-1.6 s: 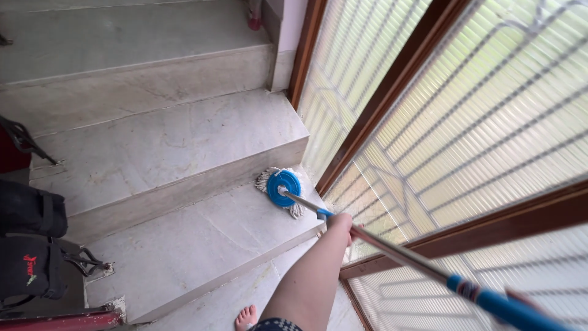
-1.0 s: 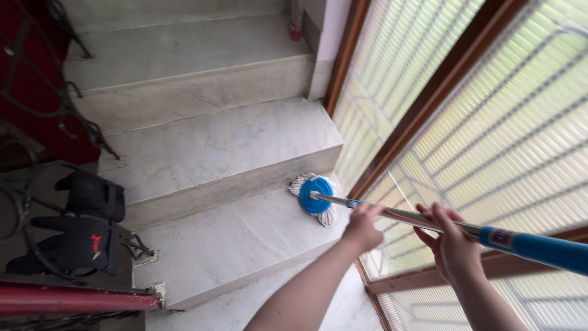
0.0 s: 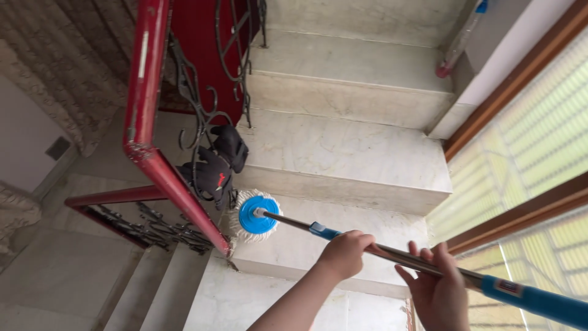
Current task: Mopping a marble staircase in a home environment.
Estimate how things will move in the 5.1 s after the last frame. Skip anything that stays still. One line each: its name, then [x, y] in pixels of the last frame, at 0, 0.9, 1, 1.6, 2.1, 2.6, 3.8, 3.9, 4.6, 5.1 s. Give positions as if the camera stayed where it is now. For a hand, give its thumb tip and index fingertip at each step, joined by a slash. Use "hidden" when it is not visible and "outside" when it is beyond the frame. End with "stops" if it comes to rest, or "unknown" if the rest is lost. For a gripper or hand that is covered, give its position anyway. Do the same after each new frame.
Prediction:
blue spin mop with white strings: [322, 231] [282, 209] [282, 211] [424, 261] [498, 313] [386, 259] [381, 258] [380, 257] [304, 219] [382, 260]
left hand: [358, 250]/[370, 251] [332, 224]/[331, 225] [333, 226]/[332, 228] [481, 314]/[479, 313] outside [436, 308]/[429, 308] [437, 296]/[431, 298] [435, 297]/[430, 298] [349, 243]/[339, 246] [434, 308]/[427, 306]
right hand: [444, 246]/[432, 257] [339, 213]/[338, 223] [342, 216]/[340, 225] [519, 323]/[511, 324] outside [463, 323]/[459, 329] [458, 307]/[453, 307] [461, 307]/[457, 310] [354, 250]/[354, 256] unknown

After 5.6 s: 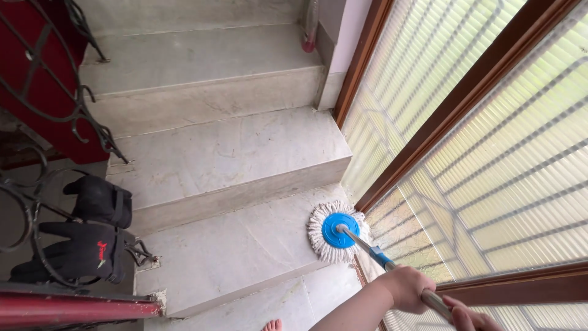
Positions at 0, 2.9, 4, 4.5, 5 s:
blue spin mop with white strings: [380, 257] [297, 212] [228, 290] [262, 229] [292, 210]
left hand: [430, 304]/[425, 304] [300, 260]/[298, 254] outside/[210, 323] [261, 240]/[275, 245] [287, 236]/[298, 231]

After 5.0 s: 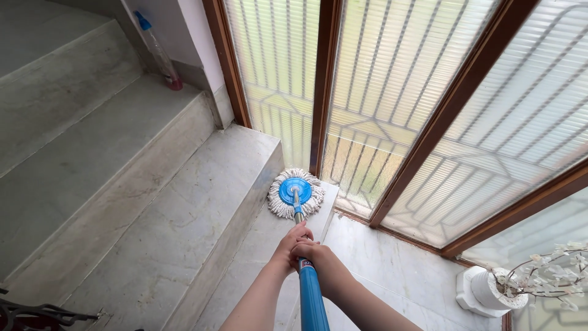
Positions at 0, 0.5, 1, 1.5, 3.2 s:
blue spin mop with white strings: [298, 211] [356, 243] [403, 322] outside outside
left hand: [308, 233]/[308, 223] [357, 264]/[362, 266] [393, 324]/[396, 320] outside outside
right hand: [299, 270]/[295, 265] [362, 314]/[359, 307] outside outside outside

